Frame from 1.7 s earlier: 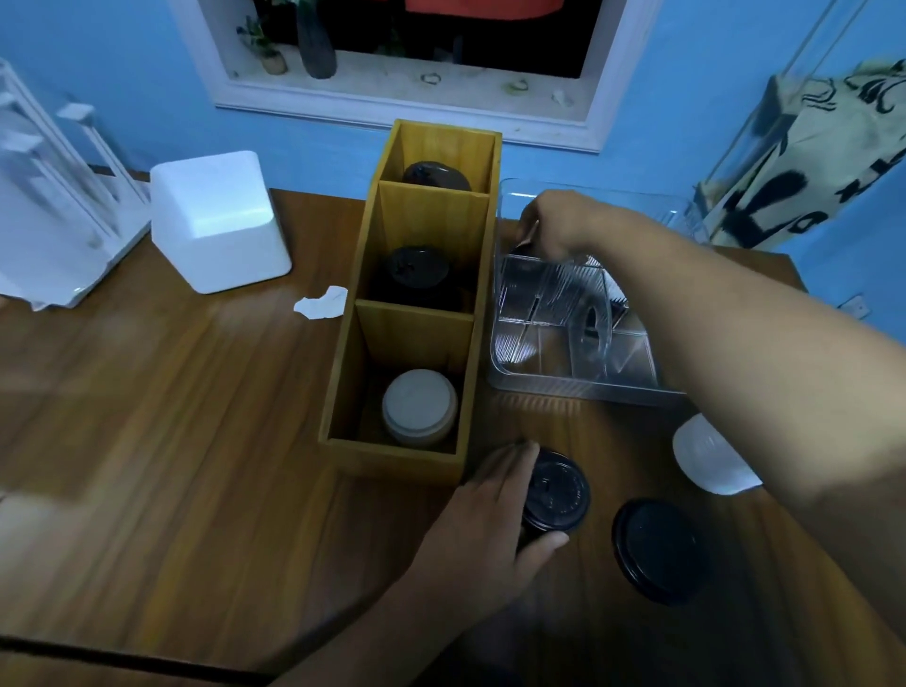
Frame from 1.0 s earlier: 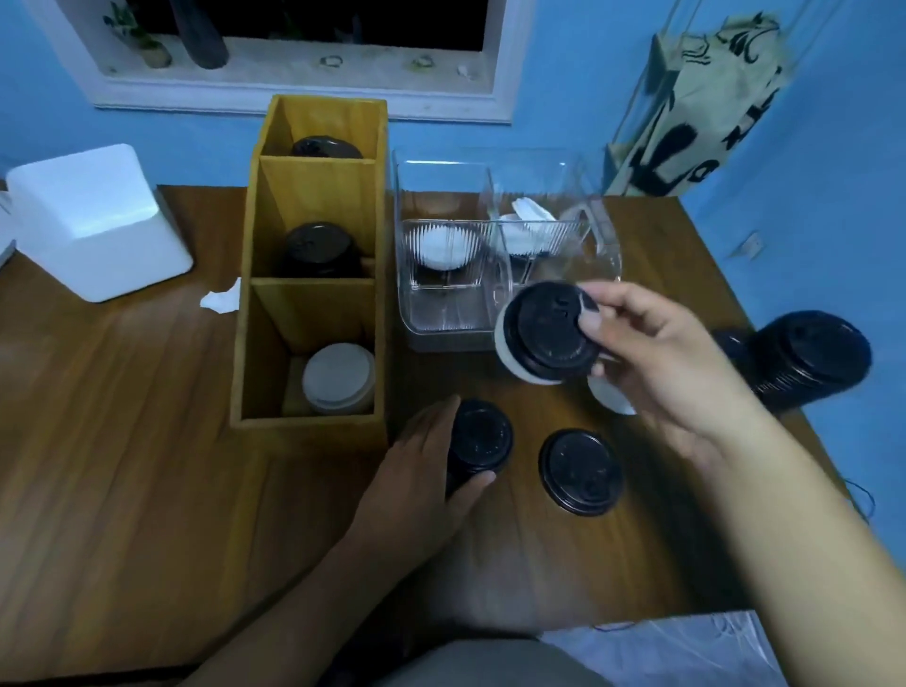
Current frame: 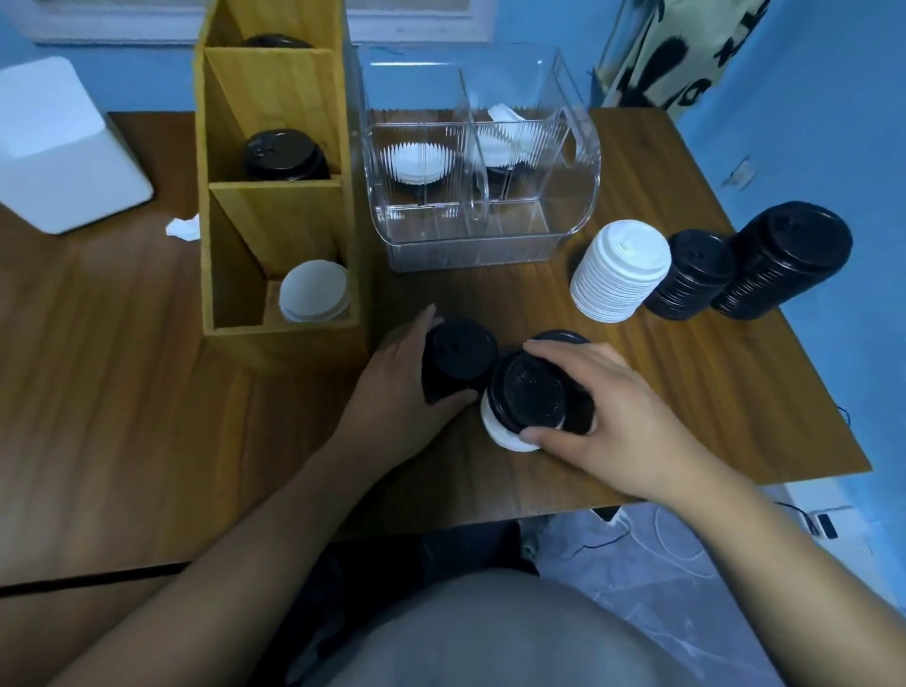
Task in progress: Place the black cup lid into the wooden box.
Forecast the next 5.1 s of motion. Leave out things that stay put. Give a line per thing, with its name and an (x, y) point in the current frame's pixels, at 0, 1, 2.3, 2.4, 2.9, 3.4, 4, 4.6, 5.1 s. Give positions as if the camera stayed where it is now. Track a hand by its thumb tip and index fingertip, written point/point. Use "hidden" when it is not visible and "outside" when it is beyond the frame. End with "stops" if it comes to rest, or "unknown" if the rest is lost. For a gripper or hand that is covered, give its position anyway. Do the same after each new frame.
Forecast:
small black cup lid: (527, 392) (464, 354) (455, 346) stops
white cup lid: (507, 429) (507, 429) (541, 393) (535, 391) (531, 364) stops
white cup lid: (505, 128) (505, 128) (505, 128) (505, 128) (505, 128) (505, 128) (491, 114) (501, 101) (534, 285)
white cup lid: (514, 120) (514, 120) (514, 120) (514, 120) (514, 120) (514, 120) (500, 105) (508, 95) (548, 283)
left hand: (473, 394)/(429, 301) (481, 398)/(431, 304) (471, 392)/(429, 306) (471, 393)/(431, 309) (472, 397)/(438, 317) (472, 396)/(437, 318) (474, 389)/(437, 306) stops
right hand: (524, 441)/(526, 348) (478, 380)/(439, 317) (523, 420)/(536, 338) (523, 422)/(524, 339) (531, 392)/(524, 315) (532, 373)/(519, 296) (486, 117)/(494, 96) (495, 129)/(498, 82) (531, 324)/(500, 239)

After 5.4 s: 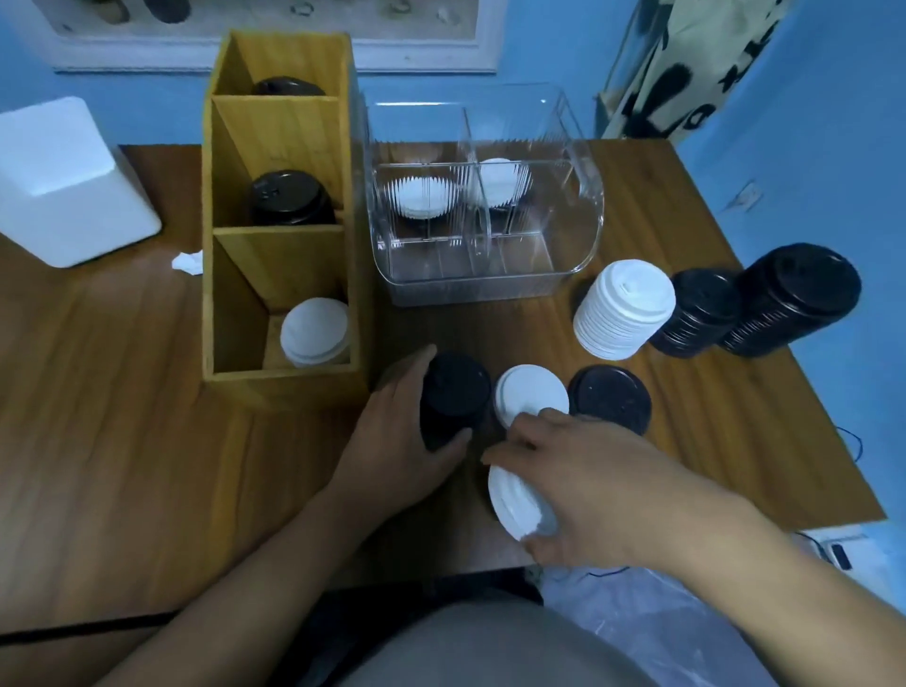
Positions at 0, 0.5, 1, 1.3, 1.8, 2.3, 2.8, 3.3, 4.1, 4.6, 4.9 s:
white cup lid: (527, 499) (609, 486) (603, 500) (607, 505) (555, 487) (512, 497) (524, 507) (525, 513) (557, 408) (546, 379) (529, 400)
left hand: (467, 435)/(432, 347) (484, 474)/(470, 417) (531, 552)/(506, 447) (505, 539)/(497, 452) (520, 548)/(496, 452) (506, 548)/(494, 456) (518, 558)/(498, 448) (475, 473)/(464, 416) (469, 422)/(440, 350) (461, 420)/(430, 353) (461, 420)/(430, 353)
right hand: (517, 536)/(477, 452) (581, 543)/(586, 433) (596, 553)/(599, 456) (609, 564)/(597, 458) (529, 520)/(562, 453) (483, 539)/(515, 470) (514, 557)/(516, 453) (523, 557)/(500, 463) (545, 456)/(537, 365) (542, 421)/(531, 338) (518, 439)/(509, 353)

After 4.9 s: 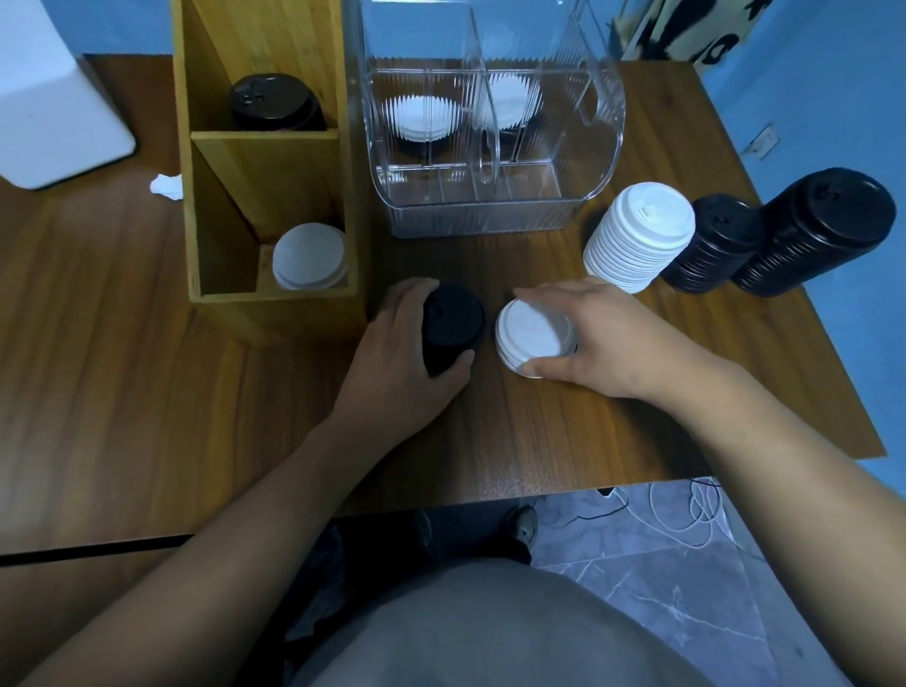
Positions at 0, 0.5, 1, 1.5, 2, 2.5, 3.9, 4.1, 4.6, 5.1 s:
white cup lid: (423, 118) (423, 118) (423, 118) (423, 118) outside (530, 369) (610, 419) (610, 421) (611, 427) (610, 433)
large black cup lid: hidden hidden hidden hidden (397, 6) (518, 398) (520, 415) stops
left hand: (465, 354)/(432, 283) (467, 357)/(434, 285) (474, 347)/(428, 262) (468, 337)/(421, 258) (467, 336)/(423, 257) (467, 345)/(425, 275) stops
right hand: (523, 373)/(516, 286) (518, 376)/(508, 296) (463, 107)/(450, 83) (402, 114)/(428, 92) (392, 43)/(401, 26) (523, 419)/(483, 323) (650, 412)/(658, 390) (628, 468)/(625, 396) (604, 481)/(608, 385) (610, 479)/(598, 393)

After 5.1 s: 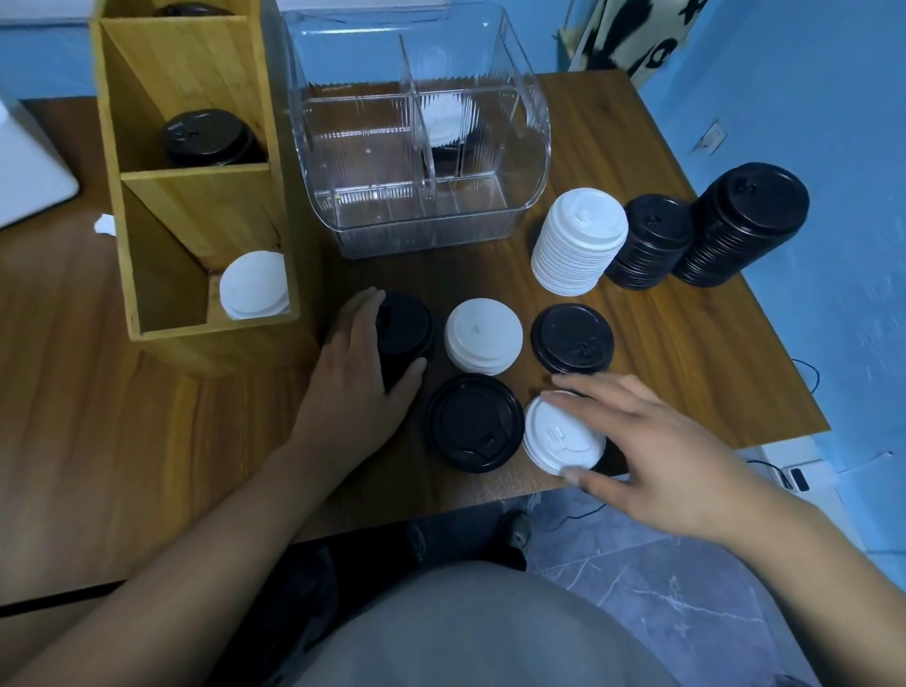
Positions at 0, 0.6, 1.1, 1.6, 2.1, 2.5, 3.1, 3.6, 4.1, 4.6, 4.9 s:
white cup lid: (563, 432) (566, 384) (481, 334) stops
large black cup lid: (474, 422) (474, 422) (474, 422) (474, 422) (490, 418) (499, 436) (514, 427) stops
large black cup lid: hidden hidden hidden hidden (487, 437) (504, 429) (526, 419) (514, 426) (573, 393) (605, 368) (624, 357)
right hand: (564, 477)/(548, 394) (565, 434)/(550, 347) (467, 368)/(454, 297) (469, 367)/(459, 293) (542, 434)/(509, 429) (474, 403)/(463, 404) (514, 465)/(517, 392) (506, 473)/(513, 402) (565, 445)/(557, 367) (592, 409)/(588, 338) (618, 407)/(602, 326)

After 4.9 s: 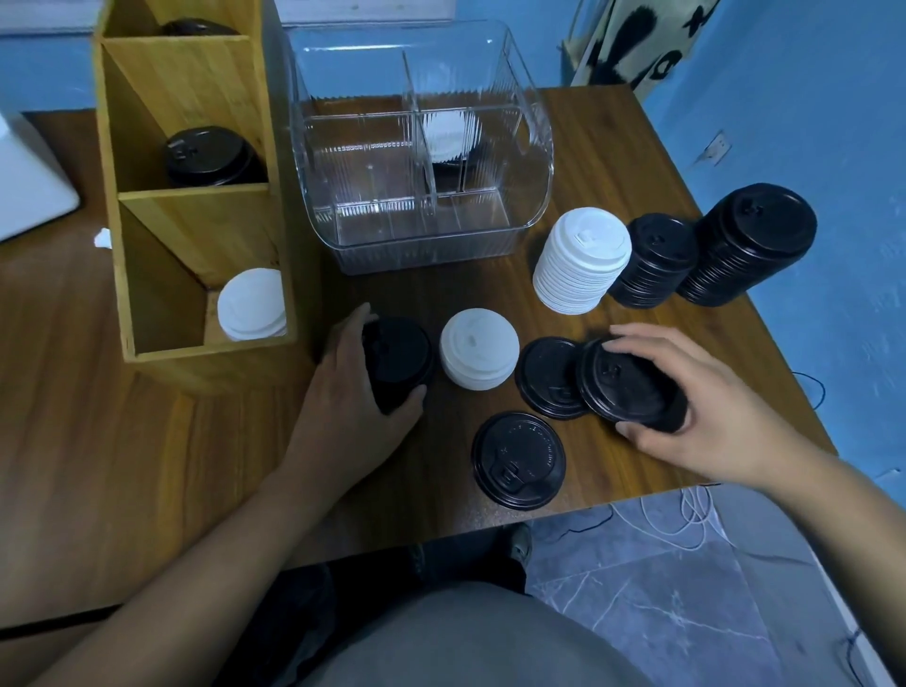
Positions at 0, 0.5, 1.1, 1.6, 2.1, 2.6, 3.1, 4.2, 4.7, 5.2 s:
large black cup lid: (553, 377) (553, 377) (553, 377) (553, 377) (553, 377) (553, 377) hidden (649, 387) hidden hidden
large black cup lid: (627, 381) (574, 379) (604, 375) (582, 383) (567, 370) (623, 356) (581, 373) (671, 362) (663, 384) (597, 386)
right hand: (620, 431)/(605, 349) (562, 418)/(555, 346) (623, 422)/(574, 344) (581, 421)/(549, 351) (548, 407)/(555, 341) (618, 375)/(623, 325) (571, 419)/(575, 332) (665, 402)/(661, 327) (653, 424)/(644, 353) (597, 429)/(575, 357)

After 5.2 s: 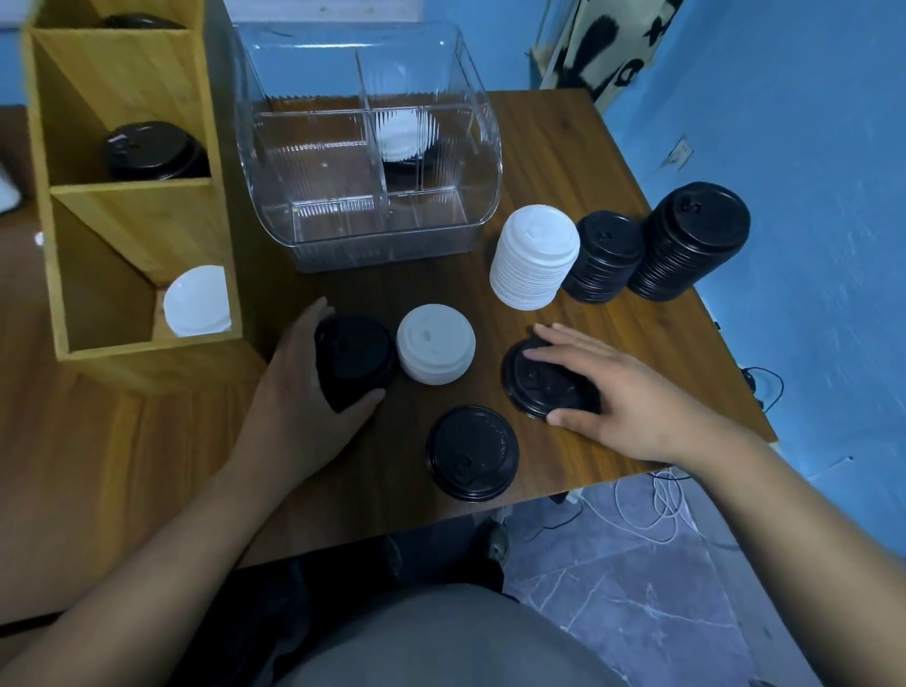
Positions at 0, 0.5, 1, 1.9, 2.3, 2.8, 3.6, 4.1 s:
large black cup lid: (473, 452) (468, 459) (545, 370) (507, 349) stops
large black cup lid: (548, 378) (530, 368) hidden hidden hidden hidden hidden hidden
white lid stacked on black lid: (405, 136) (405, 136) (405, 136) (405, 136) (405, 136) (405, 136) (402, 118) (400, 108)
left hand: (385, 385)/(325, 296) (378, 395)/(323, 302) (379, 393)/(328, 303) (378, 395)/(332, 306) (383, 397)/(332, 303) (385, 391)/(331, 297) (381, 392)/(334, 302) (381, 395)/(343, 304)
right hand: (550, 420)/(527, 350) (478, 508)/(449, 422) (525, 410)/(543, 319) (498, 387)/(493, 318) (467, 286)/(461, 226) (396, 115)/(409, 108) (410, 161)/(394, 112) (399, 139)/(394, 91)

